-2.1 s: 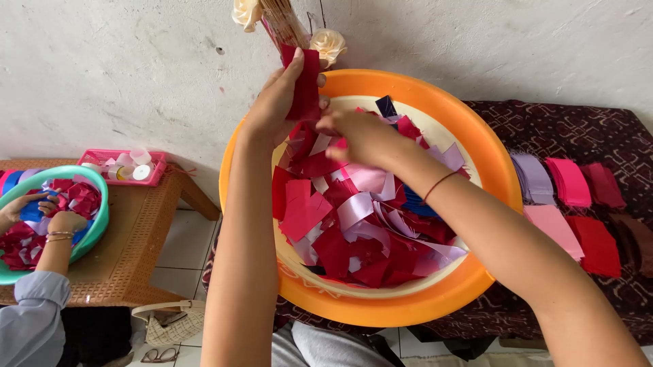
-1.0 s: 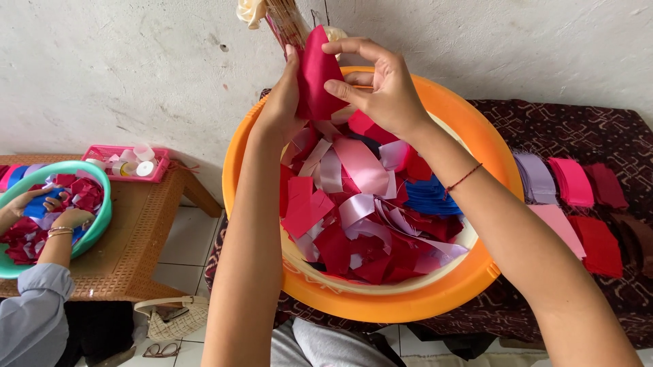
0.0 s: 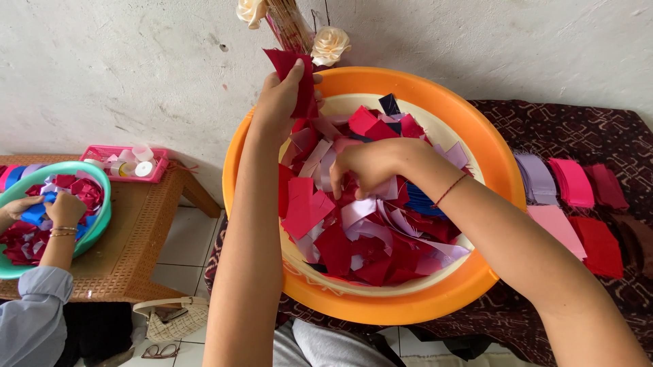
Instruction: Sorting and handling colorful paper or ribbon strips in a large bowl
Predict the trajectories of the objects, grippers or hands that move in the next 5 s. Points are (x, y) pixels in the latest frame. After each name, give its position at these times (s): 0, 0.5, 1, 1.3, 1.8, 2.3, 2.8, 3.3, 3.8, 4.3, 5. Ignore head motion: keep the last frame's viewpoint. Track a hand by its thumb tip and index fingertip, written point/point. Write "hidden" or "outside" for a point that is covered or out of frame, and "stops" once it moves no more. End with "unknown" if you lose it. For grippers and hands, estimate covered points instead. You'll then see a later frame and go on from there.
stack of dark red ribbon pieces: (298, 82) (302, 84) (301, 92) (315, 102) (311, 91) (331, 107) (340, 115) (337, 102) (338, 99) (348, 97) (351, 99)
dark red ribbon piece: hidden (345, 160) (346, 125) (324, 62) (311, 89) hidden hidden hidden hidden hidden hidden
left hand: (299, 61)/(316, 80) (300, 62)/(315, 75) (299, 68)/(323, 71) (314, 67)/(339, 91) (308, 70)/(314, 73) (343, 84)/(352, 95) (363, 94)/(370, 115) (338, 73)/(352, 93) (345, 72)/(358, 85) (355, 77)/(365, 93) (357, 86)/(373, 96)
right hand: (361, 196)/(340, 199) (352, 161)/(340, 174) (349, 100)/(342, 102) (351, 55)/(344, 36) (319, 120)/(319, 107) (325, 157)/(329, 39) (347, 84)/(334, 71) (321, 146)/(335, 26) (319, 146)/(336, 27) (348, 69)/(340, 55) (360, 67)/(351, 57)

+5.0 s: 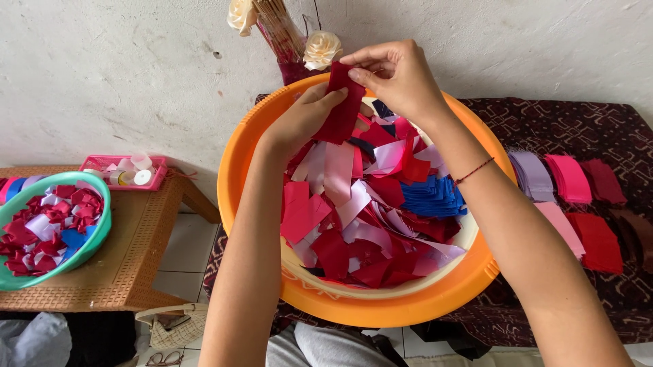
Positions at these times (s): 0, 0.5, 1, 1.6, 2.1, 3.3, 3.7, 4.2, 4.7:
stack of dark red ribbon pieces: (342, 103) (354, 97) (341, 127) (327, 134) (326, 146) (336, 136) (314, 127) (317, 129) (303, 117)
dark red ribbon piece: (331, 253) (331, 253) (331, 253) (331, 253) (331, 253) (331, 253) (331, 253) (328, 243) (319, 155)
navy ribbon strip: (362, 147) (362, 147) (360, 146) (358, 146) (367, 124) (369, 166) stops
left hand: (346, 91)/(363, 100) (364, 88)/(374, 91) (361, 117)/(358, 98) (339, 117)/(342, 103) (329, 126)/(332, 129) (350, 116)/(354, 119) (314, 107)/(323, 107) (319, 107)/(327, 110) (289, 94)/(311, 102)
right hand: (349, 72)/(340, 61) (361, 69)/(351, 67) (346, 98)/(340, 77) (374, 126)/(361, 121) (380, 116)/(376, 106) (347, 110)/(338, 92) (346, 164)/(348, 161) (338, 251)/(328, 244) (315, 151)/(315, 129)

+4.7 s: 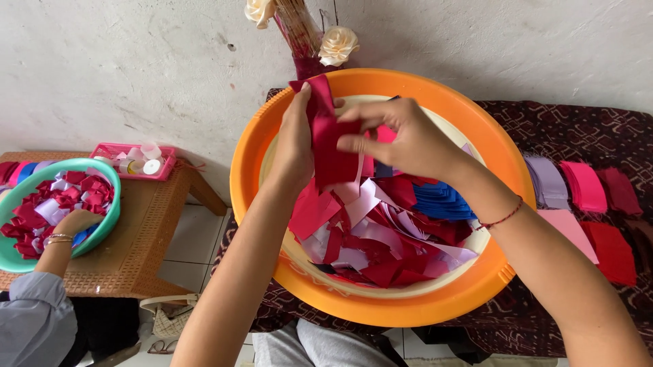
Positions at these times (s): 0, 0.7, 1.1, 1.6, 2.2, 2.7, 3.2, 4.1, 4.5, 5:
stack of dark red ribbon pieces: (318, 112) (353, 127) (348, 126) (326, 125) (326, 124) (326, 124) (341, 146) (344, 129) (326, 113) (309, 109)
dark red ribbon piece: (336, 151) (354, 125) hidden hidden hidden hidden hidden hidden hidden hidden
dark red ribbon piece: hidden hidden hidden hidden hidden (387, 167) (379, 77) (345, 127) hidden hidden
left hand: (306, 88)/(326, 97) (356, 103)/(365, 129) (346, 105)/(359, 120) (317, 99)/(333, 103) (317, 98)/(333, 104) (316, 99)/(331, 105) (339, 119)/(365, 140) (345, 99)/(353, 115) (314, 84)/(333, 85) (287, 83)/(318, 85)
right hand: (332, 146)/(333, 124) (363, 108)/(356, 64) (333, 161)/(340, 59) (355, 221)/(357, 228) (416, 205)/(381, 191) (376, 160)/(374, 145) (377, 87)/(377, 61) (354, 113)/(352, 74) (345, 153)/(364, 157) (364, 199)/(382, 180)

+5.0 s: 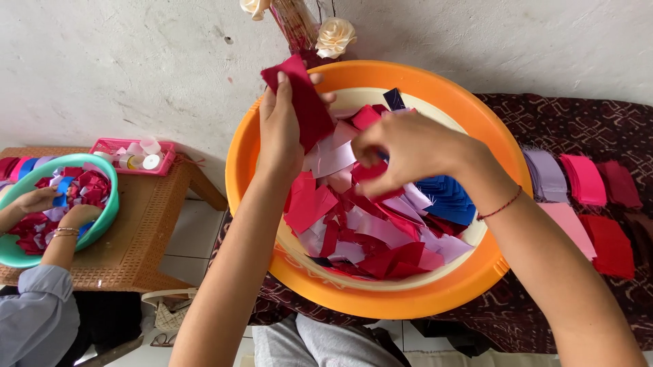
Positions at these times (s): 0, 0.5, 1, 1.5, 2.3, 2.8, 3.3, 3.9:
stack of dark red ribbon pieces: (303, 102) (309, 115) (327, 132) (318, 113) (323, 121) (322, 121) (321, 119) (313, 116)
dark red ribbon piece: (373, 178) (367, 141) (328, 128) hidden hidden hidden hidden hidden
dark red ribbon piece: hidden hidden hidden hidden hidden hidden (345, 180) (358, 105)
left hand: (281, 76)/(312, 78) (303, 95)/(316, 93) (340, 100)/(341, 109) (319, 87)/(325, 94) (327, 88)/(341, 102) (322, 87)/(337, 98) (323, 86)/(338, 100) (296, 82)/(339, 101)
right hand: (360, 193)/(377, 173) (367, 137)/(351, 131) (334, 112)/(327, 96) (318, 154)/(320, 142) (359, 158)/(349, 142) (349, 207)/(351, 190) (334, 170)/(352, 164) (359, 97)/(356, 102)

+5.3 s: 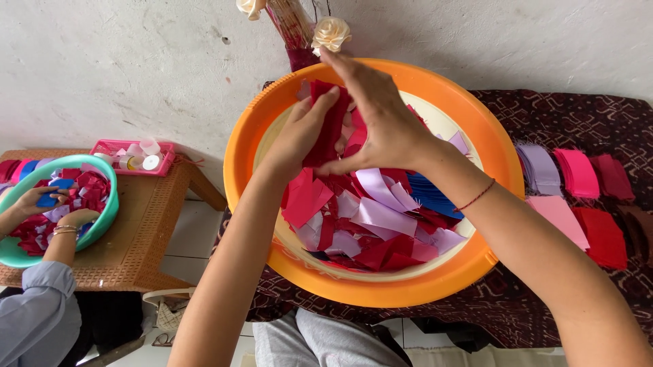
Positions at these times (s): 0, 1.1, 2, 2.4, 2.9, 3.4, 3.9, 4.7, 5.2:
stack of dark red ribbon pieces: (326, 124) (316, 121) (323, 134) (307, 112) (306, 119) (306, 119) (324, 126) (325, 135) (310, 126)
dark red ribbon piece: hidden hidden (343, 76) (307, 105) (311, 111) (338, 140) (326, 121) hidden hidden
left hand: (337, 90)/(346, 115) (306, 94)/(324, 97) (322, 83)/(336, 116) (269, 61)/(328, 72) (308, 83)/(308, 98) (296, 76)/(324, 87) (307, 71)/(360, 102) (343, 105)/(345, 107) (310, 93)/(329, 104)
right hand: (319, 177)/(324, 54) (340, 195)/(329, 172) (355, 70)/(350, 64) (321, 135)/(308, 126) (333, 135)/(320, 138) (337, 111)/(351, 101) (341, 93)/(337, 78) (312, 185)/(318, 70) (360, 101)/(352, 78)

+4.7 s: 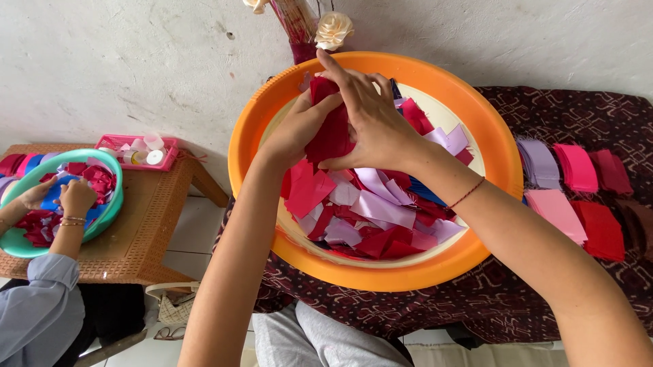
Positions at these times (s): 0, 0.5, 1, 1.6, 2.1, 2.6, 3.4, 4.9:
stack of dark red ribbon pieces: (329, 122) (313, 115) (305, 113) (324, 123) (321, 109) (314, 115) (313, 110) (451, 49)
dark red ribbon piece: hidden hidden (322, 151) (326, 128) (322, 109) (337, 84) (313, 109) hidden
left hand: (347, 93)/(348, 96) (314, 83)/(332, 94) (305, 83)/(322, 86) (320, 75)/(338, 104) (318, 69)/(341, 77) (294, 64)/(317, 88) (311, 79)/(321, 85) (352, 95)/(341, 64)
right hand: (316, 172)/(322, 57) (363, 90)/(355, 67) (331, 158)/(332, 153) (316, 119)/(316, 115) (347, 100)/(349, 89) (346, 79)/(356, 66) (334, 124)/(339, 84) (458, 30)/(449, 53)

